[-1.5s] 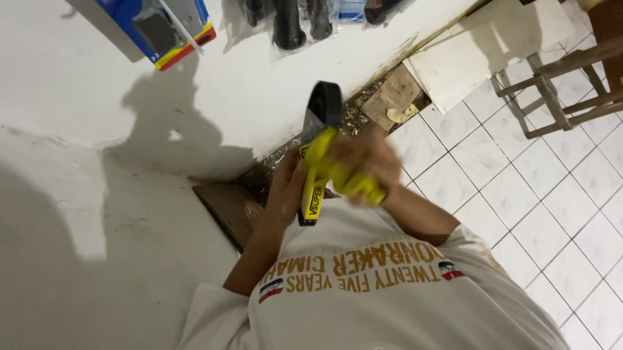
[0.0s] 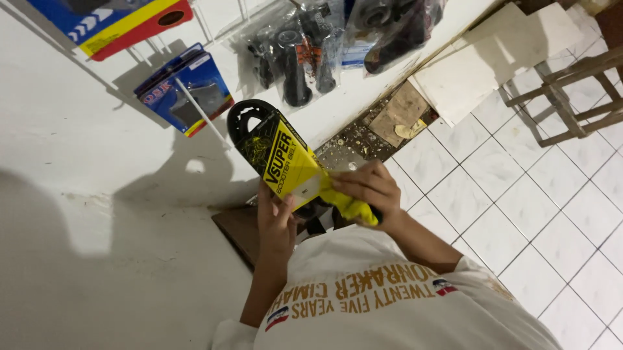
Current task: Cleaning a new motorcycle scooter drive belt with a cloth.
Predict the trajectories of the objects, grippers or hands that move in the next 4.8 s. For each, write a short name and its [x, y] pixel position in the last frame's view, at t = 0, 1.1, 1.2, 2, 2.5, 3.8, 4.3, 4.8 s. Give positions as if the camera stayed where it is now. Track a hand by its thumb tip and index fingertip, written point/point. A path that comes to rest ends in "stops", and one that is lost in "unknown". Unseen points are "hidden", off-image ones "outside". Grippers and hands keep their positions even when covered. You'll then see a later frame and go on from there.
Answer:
black scooter belt in yellow sleeve: [284, 163] [337, 172] [337, 182] [326, 174] [310, 179] [297, 180] stops
yellow cloth: [348, 202] [330, 208] [352, 187] [356, 169] [337, 199] [334, 227] [358, 196] [347, 217]
left hand: [289, 195]/[273, 170] [328, 222]/[316, 191] [329, 221]/[315, 188] [325, 219]/[308, 186] [325, 222]/[299, 182] [320, 236]/[282, 188] [326, 237]/[282, 192] [328, 240]/[279, 188]
right hand: [340, 211]/[337, 182] [338, 209]/[338, 185] [345, 195]/[360, 164] [351, 176]/[358, 151] [337, 207]/[339, 188] [338, 237]/[332, 218] [351, 215]/[354, 186] [355, 226]/[343, 198]

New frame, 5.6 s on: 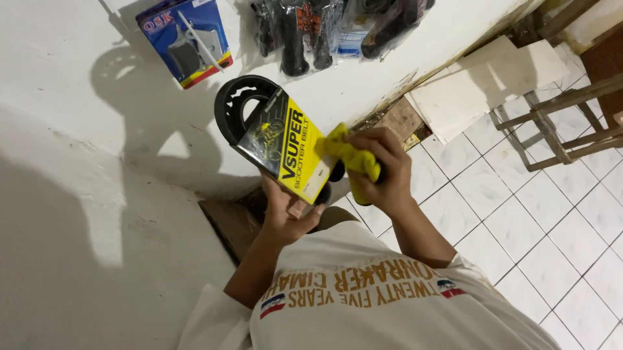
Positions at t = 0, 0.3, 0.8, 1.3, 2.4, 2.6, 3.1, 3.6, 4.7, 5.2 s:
black scooter belt in yellow sleeve: [282, 144] [267, 146] [258, 143] [254, 153] [242, 167] [249, 164] [234, 164] [253, 157] [267, 160] [274, 164]
yellow cloth: [352, 159] [343, 178] [336, 181] [327, 187] [352, 176] [322, 191] [358, 160] [340, 165] [328, 191] [346, 174]
left hand: [316, 210]/[267, 159] [317, 209]/[263, 165] [312, 202]/[253, 162] [280, 185]/[272, 171] [276, 188]/[261, 163] [282, 185]/[271, 164] [269, 186]/[240, 161] [282, 183]/[272, 162] [290, 190]/[281, 169] [300, 198]/[287, 171]
right hand: [349, 175]/[344, 152] [344, 197]/[335, 167] [342, 191]/[334, 159] [331, 198]/[320, 174] [343, 196]/[341, 166] [322, 203]/[319, 176] [351, 173]/[350, 147] [339, 172]/[340, 150] [332, 198]/[328, 173] [349, 190]/[349, 158]

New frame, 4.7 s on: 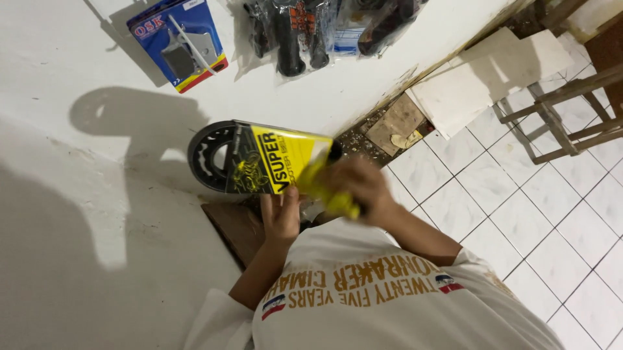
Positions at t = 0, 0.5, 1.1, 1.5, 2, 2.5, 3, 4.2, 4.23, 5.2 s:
black scooter belt in yellow sleeve: [267, 160] [273, 165] [270, 159] [277, 161] [295, 161] [299, 163] [309, 162] [324, 156] [324, 154] [310, 155]
yellow cloth: [327, 190] [345, 172] [324, 201] [338, 172] [322, 203] [322, 218] [326, 200] [321, 199] [326, 189] [325, 166]
left hand: [290, 190]/[280, 169] [301, 198]/[287, 171] [279, 201]/[278, 173] [286, 197]/[287, 174] [290, 193]/[309, 173] [284, 200]/[305, 179] [298, 194]/[312, 179] [311, 198]/[318, 183] [311, 196]/[318, 185] [301, 187]/[310, 171]
right hand: [332, 196]/[327, 172] [348, 189]/[348, 156] [325, 214]/[321, 187] [338, 182]/[341, 153] [322, 211]/[319, 187] [324, 227]/[320, 191] [329, 210]/[324, 179] [318, 200]/[321, 172] [321, 193]/[325, 164] [318, 179]/[319, 140]

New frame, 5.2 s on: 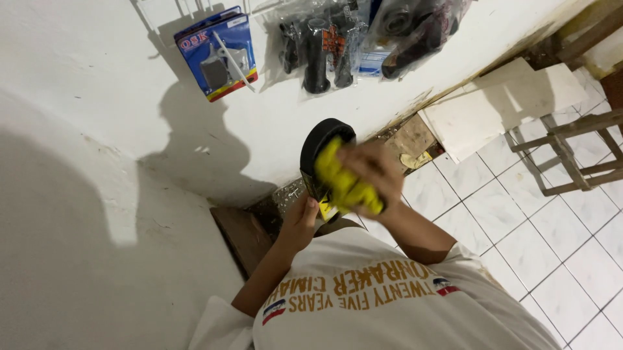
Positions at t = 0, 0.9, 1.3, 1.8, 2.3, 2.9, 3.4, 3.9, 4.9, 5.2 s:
black scooter belt in yellow sleeve: [326, 167] [311, 164] [321, 169] [331, 165] [338, 180] [354, 175] [345, 183] [340, 182] [321, 170] [310, 168]
yellow cloth: [346, 181] [339, 176] [350, 166] [338, 190] [383, 169] [358, 216] [383, 189] [395, 176] [354, 202] [362, 185]
left hand: [314, 199]/[324, 183] [298, 193]/[309, 180] [309, 197]/[317, 184] [317, 201]/[326, 191] [322, 209]/[335, 201] [332, 215]/[340, 207] [331, 211]/[346, 200] [320, 212]/[338, 205] [306, 204]/[321, 192] [295, 198]/[312, 198]
right hand: [338, 193]/[341, 154] [327, 183]/[333, 150] [342, 170]/[348, 136] [335, 199]/[337, 164] [371, 178]/[379, 145] [356, 225]/[363, 187] [370, 199]/[381, 167] [382, 182]/[389, 164] [356, 207]/[366, 173] [358, 181]/[364, 160]

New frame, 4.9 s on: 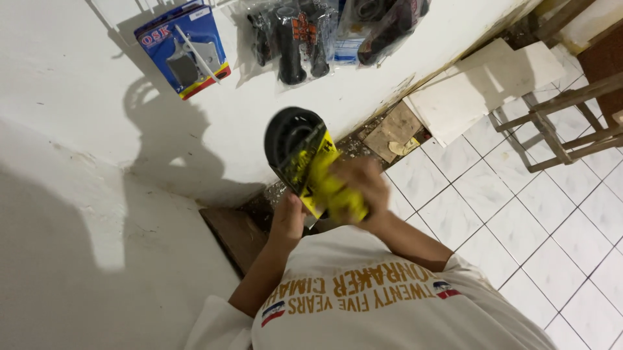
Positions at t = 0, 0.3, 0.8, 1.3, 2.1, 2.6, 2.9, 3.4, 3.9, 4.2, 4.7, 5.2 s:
black scooter belt in yellow sleeve: [305, 162] [295, 161] [284, 159] [265, 158] [286, 165] [303, 164] [311, 171] [315, 187] [321, 202] [316, 196] [301, 174] [302, 174]
yellow cloth: [337, 191] [344, 173] [314, 220] [338, 193] [338, 203] [321, 234] [328, 195] [357, 173] [358, 134] [359, 133] [314, 203] [322, 174]
left hand: [293, 197]/[307, 184] [281, 192]/[299, 190] [270, 190]/[292, 177] [252, 192]/[275, 165] [267, 195]/[303, 175] [291, 180]/[288, 150] [301, 189]/[296, 157] [312, 206]/[295, 165] [307, 225]/[306, 179] [306, 213]/[303, 172] [290, 182]/[286, 151] [290, 177]/[293, 151]
right hand: [340, 195]/[346, 160] [340, 169]/[344, 148] [324, 224]/[321, 209] [331, 212]/[330, 192] [337, 212]/[327, 180] [325, 236]/[318, 224] [316, 202]/[316, 177] [354, 190]/[349, 153] [347, 132]/[342, 108] [347, 127]/[331, 114] [300, 213]/[299, 190] [320, 193]/[317, 176]

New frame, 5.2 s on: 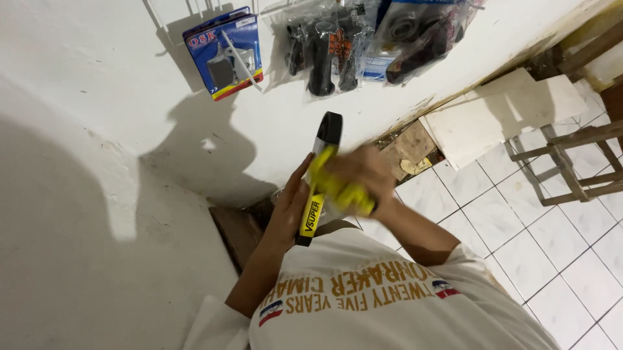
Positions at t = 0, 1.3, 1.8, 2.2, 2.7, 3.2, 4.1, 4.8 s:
black scooter belt in yellow sleeve: [317, 181] [316, 164] [313, 178] [295, 176] [286, 178] [305, 183] [284, 173] [290, 182]
yellow cloth: [340, 184] [373, 187] [380, 204] [372, 216] [378, 212] [396, 194] [370, 212] [358, 219]
left hand: [306, 183]/[310, 157] [303, 183]/[321, 182] [310, 196]/[325, 184] [305, 199]/[307, 179] [306, 201]/[303, 180] [314, 210]/[314, 191] [298, 196]/[299, 176] [309, 200]/[316, 182]
right hand: [337, 202]/[334, 185] [368, 200]/[359, 167] [373, 207]/[379, 186] [362, 221]/[364, 197] [374, 215]/[367, 191] [381, 190]/[380, 170] [369, 222]/[361, 193] [348, 227]/[362, 211]

